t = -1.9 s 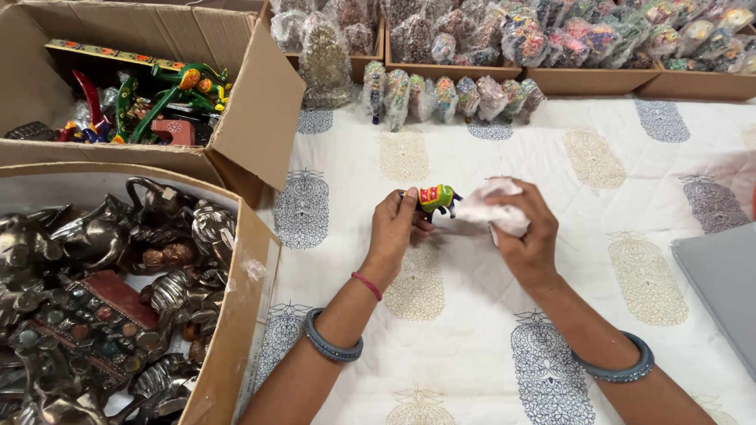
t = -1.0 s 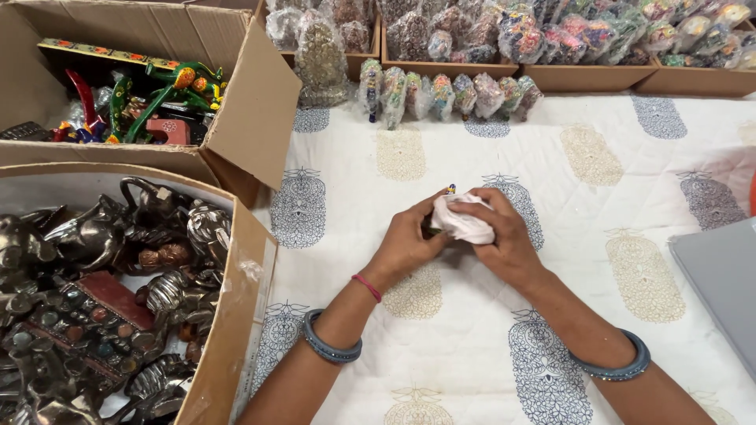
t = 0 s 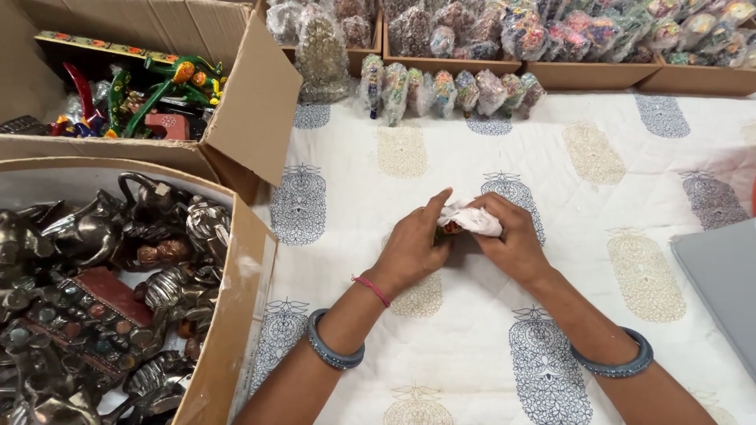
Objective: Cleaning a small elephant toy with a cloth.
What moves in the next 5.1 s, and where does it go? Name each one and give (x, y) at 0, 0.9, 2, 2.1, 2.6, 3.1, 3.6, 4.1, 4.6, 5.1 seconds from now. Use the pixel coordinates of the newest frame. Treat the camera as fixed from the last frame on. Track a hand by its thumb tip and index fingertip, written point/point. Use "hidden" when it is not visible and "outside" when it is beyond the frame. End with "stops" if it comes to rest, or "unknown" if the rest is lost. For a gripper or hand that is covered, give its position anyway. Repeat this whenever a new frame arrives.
small painted elephant toy: (448, 228) (432, 207) (430, 214) (431, 212) (444, 212) (443, 215) (446, 216) (443, 222) (445, 209) (442, 222)
white cleaning cloth: (470, 218) (454, 221) (450, 217) (451, 218) (477, 212) (473, 218) (477, 223) (461, 214) (467, 214) (452, 213)
left hand: (447, 241)/(448, 192) (429, 219)/(430, 195) (436, 221)/(430, 207) (436, 221)/(431, 203) (437, 227)/(443, 199) (437, 237)/(434, 183) (441, 241)/(437, 181) (453, 240)/(435, 173) (457, 242)/(433, 172) (445, 243)/(439, 172)
right hand: (470, 229)/(465, 210) (477, 244)/(454, 206) (473, 243)/(460, 207) (475, 236)/(460, 206) (476, 219)/(472, 199) (461, 227)/(477, 222) (475, 228)/(467, 219) (468, 223)/(462, 199) (452, 228)/(467, 212) (461, 228)/(452, 208)

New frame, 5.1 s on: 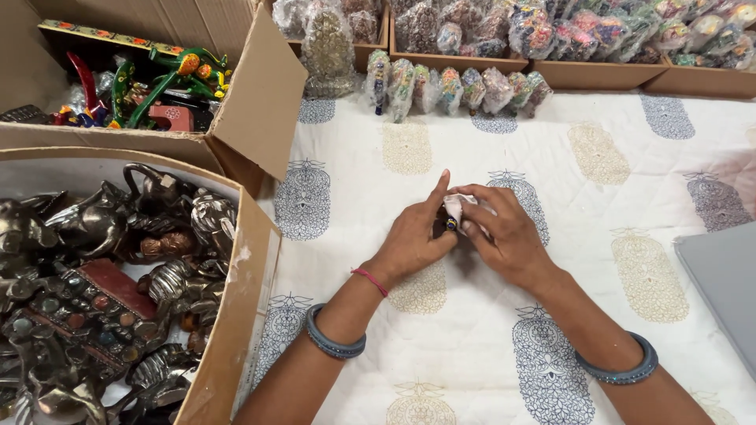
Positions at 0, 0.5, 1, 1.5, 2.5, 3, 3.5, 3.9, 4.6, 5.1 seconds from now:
small painted elephant toy: (446, 217) (458, 211) (450, 209) (460, 206) (451, 198) (456, 211) (447, 203) (435, 195) (439, 188) (448, 192)
white cleaning cloth: (457, 208) (495, 202) (463, 205) (499, 203) (499, 206) (494, 218) (479, 214) (465, 203) (455, 206) (464, 216)
left hand: (449, 238)/(444, 167) (440, 226)/(444, 172) (442, 216)/(447, 185) (445, 210)/(443, 202) (433, 198)/(433, 193) (439, 207)/(441, 197) (434, 202)/(436, 194) (426, 195)/(428, 191) (425, 195)/(427, 194) (438, 205)/(434, 196)
right hand: (466, 223)/(457, 203) (485, 201)/(490, 192) (462, 218)/(469, 199) (496, 189)/(495, 190) (490, 198)/(488, 188) (485, 201)/(481, 203) (464, 217)/(480, 211) (460, 222)/(469, 193) (457, 229)/(454, 196) (451, 244)/(463, 210)

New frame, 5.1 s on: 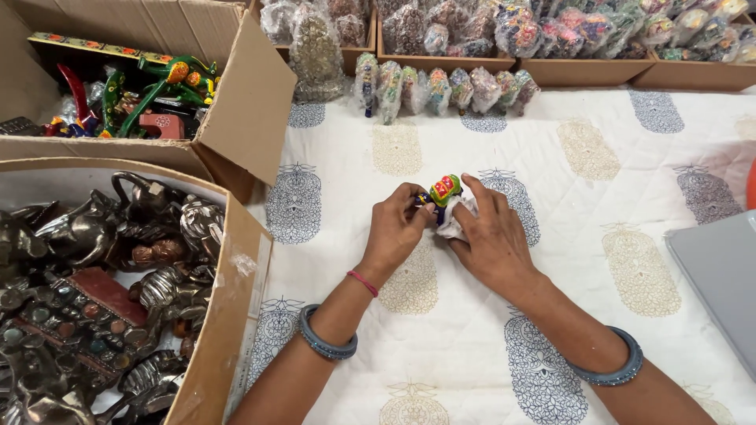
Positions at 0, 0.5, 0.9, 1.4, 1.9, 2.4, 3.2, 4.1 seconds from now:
small painted elephant toy: (441, 192) (447, 205) (446, 205) (441, 207) (439, 212) (446, 212) (448, 214) (437, 203)
white cleaning cloth: (457, 216) (486, 204) (469, 212) (479, 209) (462, 213) (483, 209) (477, 219) (472, 195)
left hand: (430, 206)/(427, 197) (426, 206)/(429, 192) (433, 213)/(430, 194) (441, 224)/(434, 187) (445, 230)/(441, 188) (441, 229)/(443, 177) (448, 229)/(450, 199) (433, 218)/(427, 190)
right hand: (445, 244)/(456, 210) (472, 214)/(473, 190) (454, 219)/(471, 212) (467, 212)/(468, 200) (457, 223)/(455, 203) (479, 198)/(477, 184) (462, 220)/(469, 207) (467, 214)/(465, 189)

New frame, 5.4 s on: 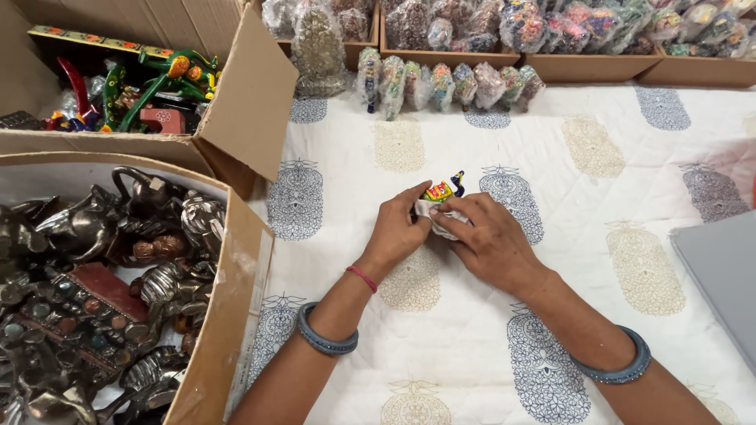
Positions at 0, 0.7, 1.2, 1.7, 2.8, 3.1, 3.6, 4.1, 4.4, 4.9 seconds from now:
small painted elephant toy: (439, 194) (442, 202) (438, 206) (440, 211) (438, 201) (443, 201) (435, 195) (439, 197) (440, 193) (447, 201)
white cleaning cloth: (441, 218) (480, 197) (461, 206) (461, 208) (459, 206) (460, 204) (462, 218) (463, 225) (483, 201) (470, 217)
left hand: (423, 217)/(428, 183) (435, 218)/(436, 190) (435, 222)/(436, 193) (442, 224)/(443, 196) (444, 217)/(434, 197) (445, 217)/(436, 196) (432, 209)/(426, 189) (434, 208)/(435, 185) (433, 206)/(432, 183) (439, 213)/(444, 184)
right hand: (448, 241)/(435, 213) (475, 212)/(472, 195) (461, 228)/(451, 202) (465, 215)/(458, 195) (456, 218)/(453, 194) (460, 220)/(464, 203) (458, 232)/(458, 215) (459, 235)/(458, 222) (475, 205)/(474, 186) (458, 223)/(472, 211)

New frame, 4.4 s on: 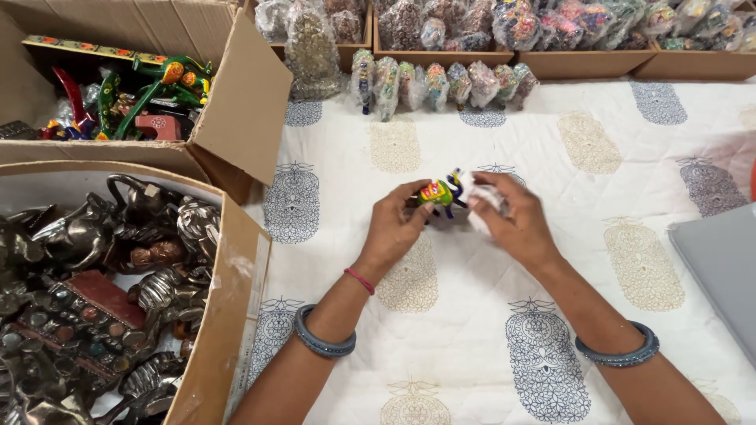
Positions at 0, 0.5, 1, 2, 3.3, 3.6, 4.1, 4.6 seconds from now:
small painted elephant toy: (438, 194) (445, 201) (435, 201) (439, 201) (423, 202) (427, 207) (435, 207) (433, 209)
white cleaning cloth: (482, 201) (468, 216) (459, 221) (477, 201) (437, 221) (445, 225) (463, 215) (482, 206)
left hand: (431, 206)/(430, 184) (438, 213)/(442, 184) (447, 211)/(435, 179) (437, 201)/(437, 183) (408, 184)/(428, 191) (415, 185)/(430, 197) (431, 193)/(435, 195) (426, 189)/(430, 194)
right hand: (474, 204)/(472, 185) (457, 223)/(471, 210) (451, 236)/(454, 210) (473, 199)/(470, 171) (442, 243)/(423, 218) (442, 242)/(435, 229) (446, 241)/(441, 227) (475, 212)/(471, 198)

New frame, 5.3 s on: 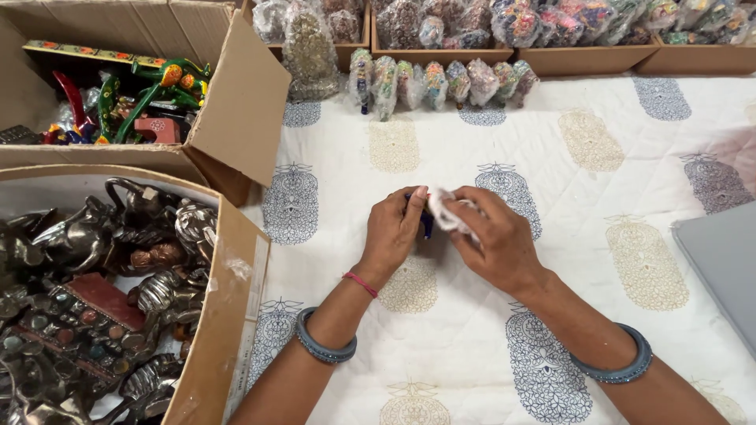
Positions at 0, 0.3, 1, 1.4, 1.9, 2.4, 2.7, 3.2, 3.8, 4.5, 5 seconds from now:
small painted elephant toy: (426, 216) (437, 208) (436, 214) (451, 215) (437, 210) (437, 208) (436, 206) (435, 204) (448, 210) (451, 225) (433, 209)
white cleaning cloth: (449, 213) (438, 243) (454, 210) (473, 221) (459, 213) (450, 227) (466, 213) (448, 225) (463, 237) (467, 212) (452, 207)
left hand: (423, 187)/(424, 196) (428, 190)/(429, 195) (435, 204)/(436, 187) (441, 210)/(444, 195) (429, 196)/(431, 203) (427, 193)/(429, 203) (426, 193)/(428, 201) (426, 193)/(428, 200) (439, 207)/(438, 201) (448, 239)/(449, 223) (437, 223)/(438, 208)
right hand: (452, 233)/(447, 207) (444, 261)/(429, 238) (450, 223)/(448, 200) (470, 202)/(474, 207) (451, 224)/(464, 217) (445, 240)/(457, 234) (457, 222)/(462, 206) (446, 245)/(445, 223) (456, 247)/(459, 231) (461, 208)/(470, 205) (446, 228)/(447, 199)

